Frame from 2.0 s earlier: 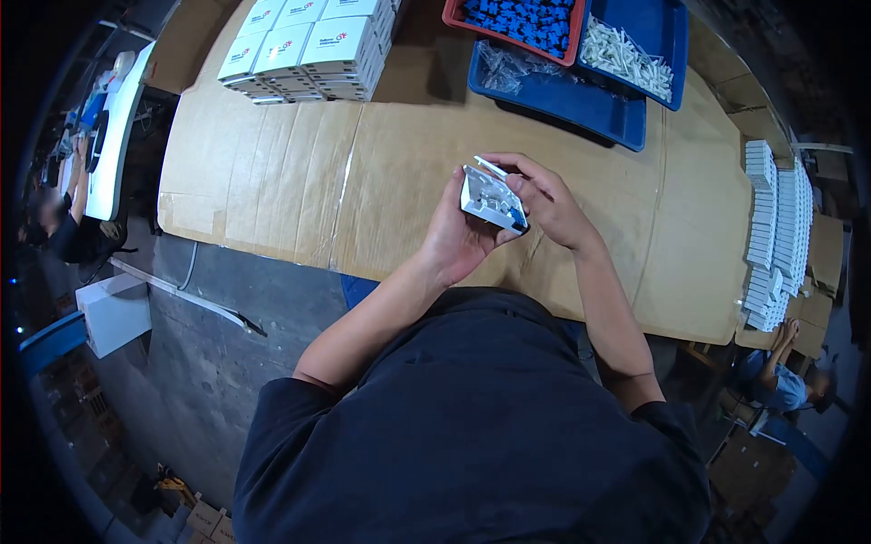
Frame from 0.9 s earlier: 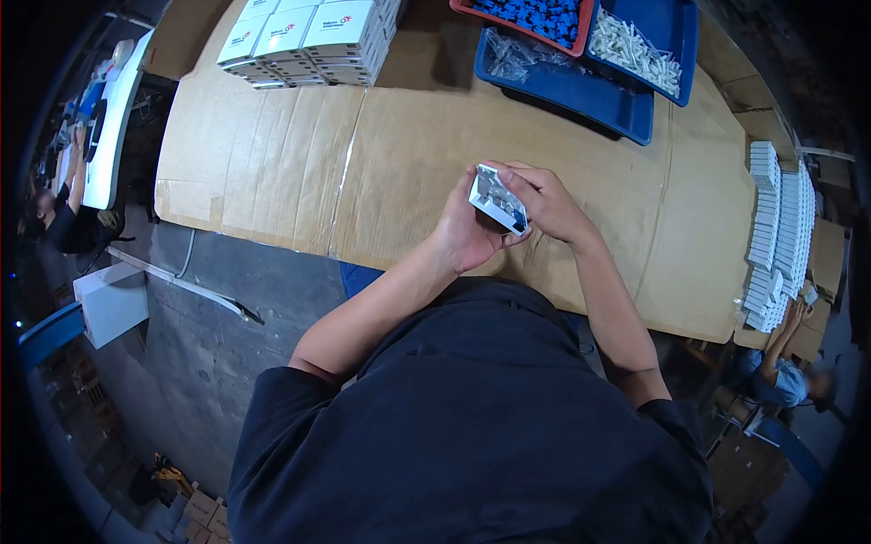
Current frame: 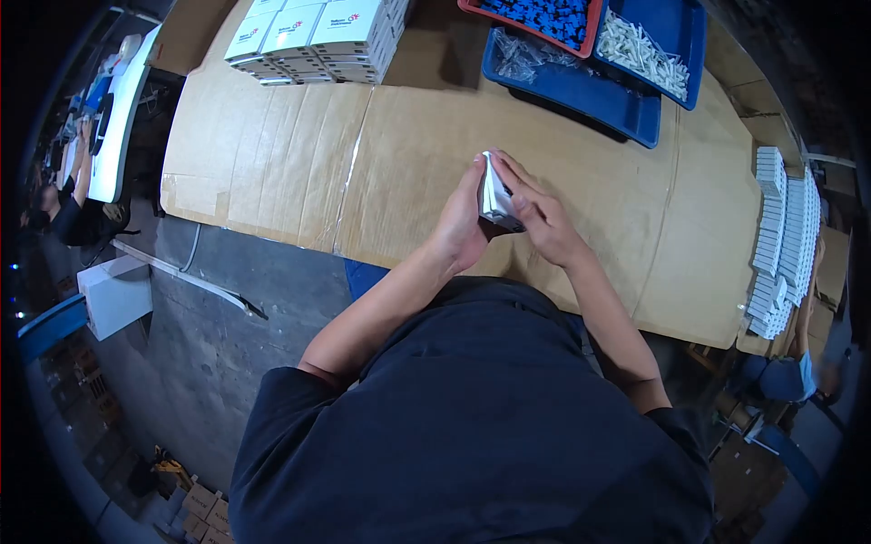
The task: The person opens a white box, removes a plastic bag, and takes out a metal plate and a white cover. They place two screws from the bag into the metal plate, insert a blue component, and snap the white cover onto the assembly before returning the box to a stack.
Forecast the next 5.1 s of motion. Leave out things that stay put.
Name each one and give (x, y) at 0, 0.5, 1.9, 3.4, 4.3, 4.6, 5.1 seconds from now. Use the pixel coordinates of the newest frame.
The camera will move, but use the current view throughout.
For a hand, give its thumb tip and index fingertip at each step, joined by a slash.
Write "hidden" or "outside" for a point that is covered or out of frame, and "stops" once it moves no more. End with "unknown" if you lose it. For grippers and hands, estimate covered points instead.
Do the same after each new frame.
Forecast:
small white cardboard box: (498, 194) (520, 171) (531, 184) (539, 190) (517, 143) (547, 129) (584, 211)
left hand: (475, 154)/(510, 163) (520, 185)/(522, 154) (523, 194)/(520, 170) (530, 206)/(528, 178) (492, 154)/(515, 158) (534, 159)/(508, 121) (517, 246)/(517, 230)
right hand: (505, 204)/(497, 160) (522, 197)/(515, 174) (539, 203)/(549, 167) (544, 213)/(548, 185) (572, 171)/(569, 144) (568, 191)/(587, 147) (544, 258)/(626, 178)

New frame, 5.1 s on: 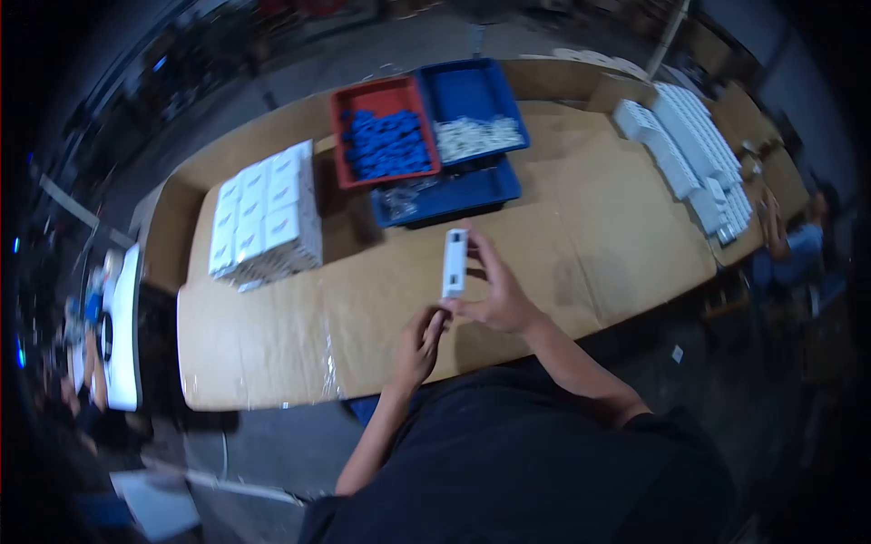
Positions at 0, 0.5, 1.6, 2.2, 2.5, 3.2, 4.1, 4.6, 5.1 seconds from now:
small white cardboard box: (455, 264) (567, 276) (701, 200) (694, 198) stops
small white cardboard box: (716, 193) (716, 193) (716, 193) (716, 193) (716, 193) (717, 189) (715, 175) stops
left hand: (448, 319)/(445, 311) (496, 363)/(493, 358) (541, 305)/(540, 296) stops
right hand: (447, 306)/(465, 227) (569, 281)/(560, 273) (689, 204)/(698, 204) (686, 202)/(695, 199) (720, 197)/(728, 221) (711, 188)/(731, 207) (706, 170)/(724, 178) (706, 172)/(720, 170) (706, 180)/(725, 182)

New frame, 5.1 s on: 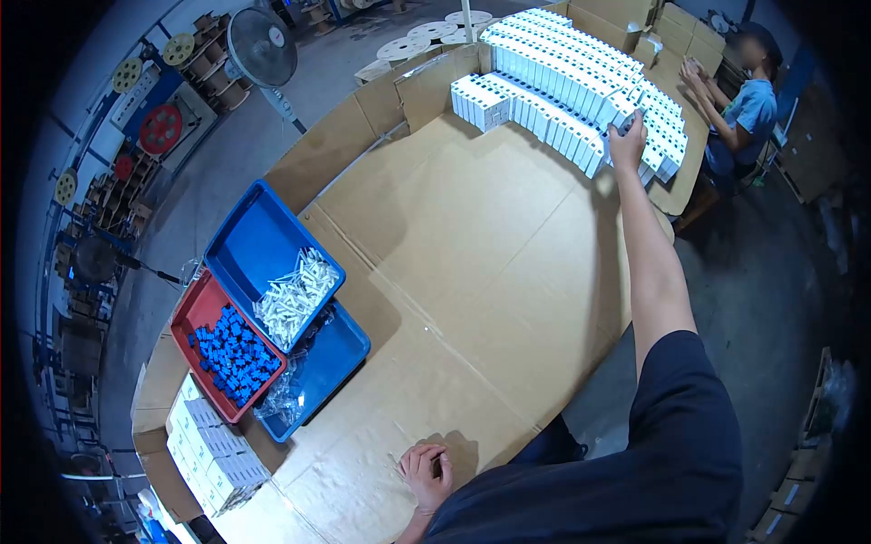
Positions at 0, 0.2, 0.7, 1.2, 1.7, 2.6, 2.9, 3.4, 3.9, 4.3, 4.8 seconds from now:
small white cardboard box: hidden hidden hidden hidden hidden hidden hidden hidden (177, 404) (180, 397) (140, 450)
left hand: (443, 456)/(441, 451) (443, 456)/(442, 451) (443, 456)/(441, 450) (444, 456)/(441, 450) (440, 460)/(435, 455) (376, 511)/(370, 501) (319, 536)/(311, 531) (305, 542)/(297, 542) stops
right hand: (608, 124)/(635, 111) (606, 123)/(635, 107) (606, 125)/(633, 105) (601, 128)/(639, 114) (574, 245)/(575, 226) (416, 463)/(407, 459) (353, 476)/(344, 471) (171, 451)/(167, 441) (172, 421)/(174, 405) (180, 419)/(180, 403) (144, 455)/(135, 445)

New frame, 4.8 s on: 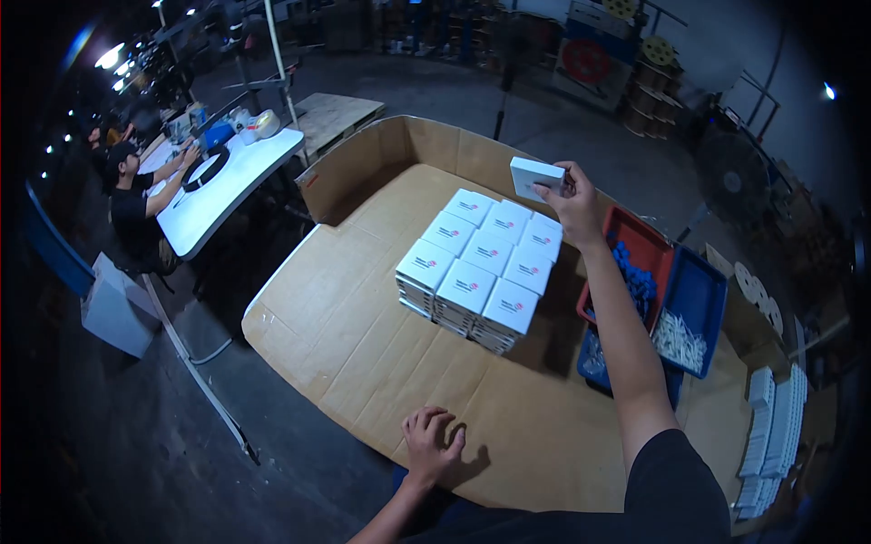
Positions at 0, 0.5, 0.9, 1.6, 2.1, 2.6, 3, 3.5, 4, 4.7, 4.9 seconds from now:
small white cardboard box: (538, 180) (598, 407) (573, 507) (574, 506) (566, 503) (562, 503) (556, 501) (561, 502) (564, 506) (561, 513) (558, 519)
left hand: (463, 433)/(451, 419) (467, 433)/(468, 420) (568, 504)/(578, 505) (576, 503)/(581, 504) (569, 502)/(572, 509) (563, 501)/(567, 507) (555, 499)/(560, 502) (569, 507)/(565, 477) (566, 513)/(567, 484) (576, 543)/(565, 490) outside/(565, 496)
right hand: (536, 187)/(546, 174) (609, 414)/(621, 377) (582, 512)/(594, 483) (567, 530)/(594, 498) (569, 526)/(576, 495) (567, 526)/(572, 495) (568, 526)/(567, 494) (562, 525)/(572, 498) (563, 526)/(570, 506) (570, 519)/(564, 499) (566, 524)/(561, 504)

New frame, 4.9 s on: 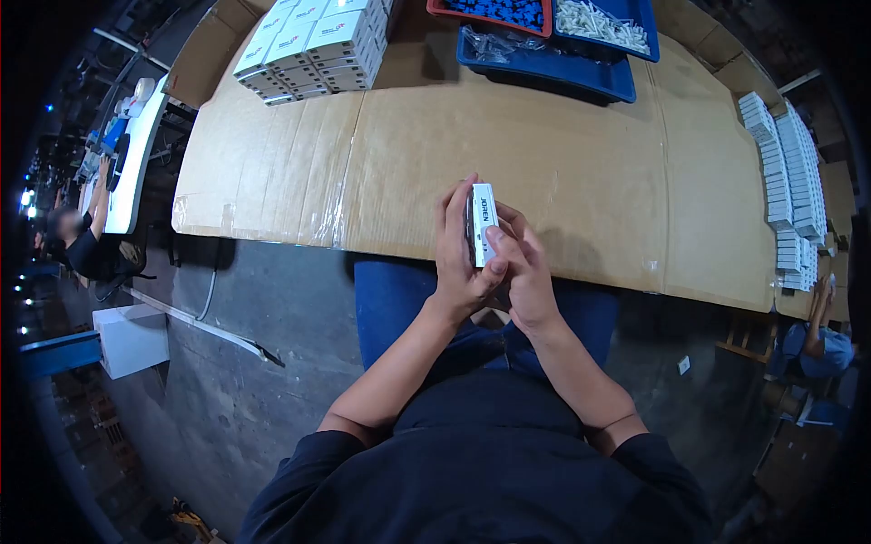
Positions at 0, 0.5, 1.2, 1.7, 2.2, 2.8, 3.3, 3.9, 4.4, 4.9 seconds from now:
small white cardboard box: (482, 224) (478, 227) (479, 235) (476, 218) (507, 230) (517, 213) (484, 212) (484, 217) (477, 214) (492, 214)
left hand: (514, 262)/(467, 179) (505, 249)/(466, 184) (477, 258)/(469, 197) (485, 258)/(458, 178) (478, 210)/(523, 215) (519, 237)/(503, 196) (473, 209)/(501, 213) (478, 214)/(506, 227) (486, 225)/(454, 179) (494, 218)/(479, 182)
right hand: (494, 226)/(484, 204) (484, 230)/(476, 206) (499, 239)/(470, 249) (501, 227)/(483, 206) (495, 271)/(511, 194) (562, 228)/(518, 189) (502, 245)/(503, 206) (505, 244)/(503, 211) (516, 238)/(500, 202) (505, 240)/(505, 204)

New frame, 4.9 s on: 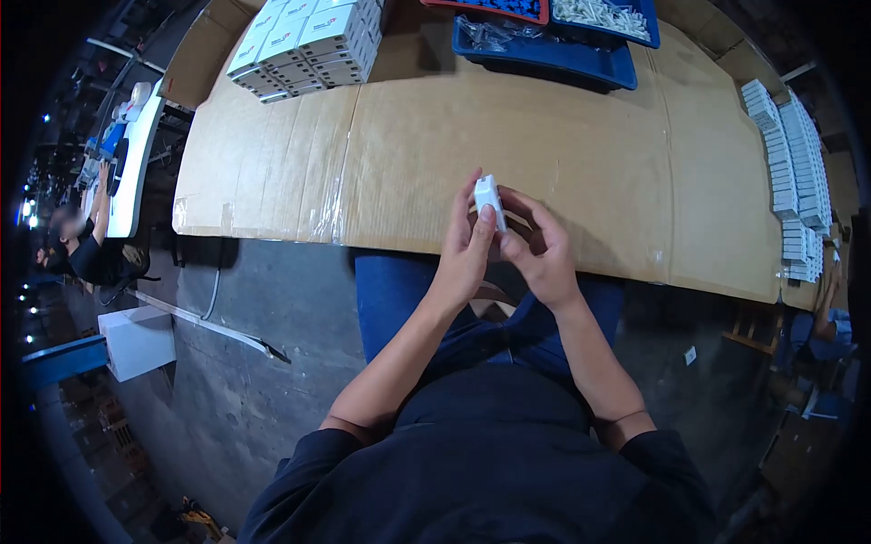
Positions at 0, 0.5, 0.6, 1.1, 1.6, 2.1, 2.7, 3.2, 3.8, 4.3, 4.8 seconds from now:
small white cardboard box: (490, 205) (479, 207) (478, 206) (502, 228) (499, 227) (486, 232) (483, 236) (473, 209) (503, 232) (512, 212) (477, 209)
left hand: (492, 209)/(477, 173) (476, 217)/(463, 172) (478, 221)/(459, 171) (515, 258)/(488, 179) (509, 254)/(487, 184) (508, 259)/(475, 186) (483, 255)/(475, 199) (467, 222)/(457, 178) (476, 210)/(520, 215) (519, 232)/(482, 184) (480, 209)/(485, 196)
right hand: (504, 232)/(504, 194) (491, 249)/(494, 199) (492, 244)/(492, 196) (519, 213)/(473, 226) (518, 212)/(483, 222) (498, 229)/(486, 207) (502, 233)/(478, 249) (494, 251)/(494, 206) (489, 275)/(509, 205) (559, 217)/(510, 192) (499, 246)/(499, 208)

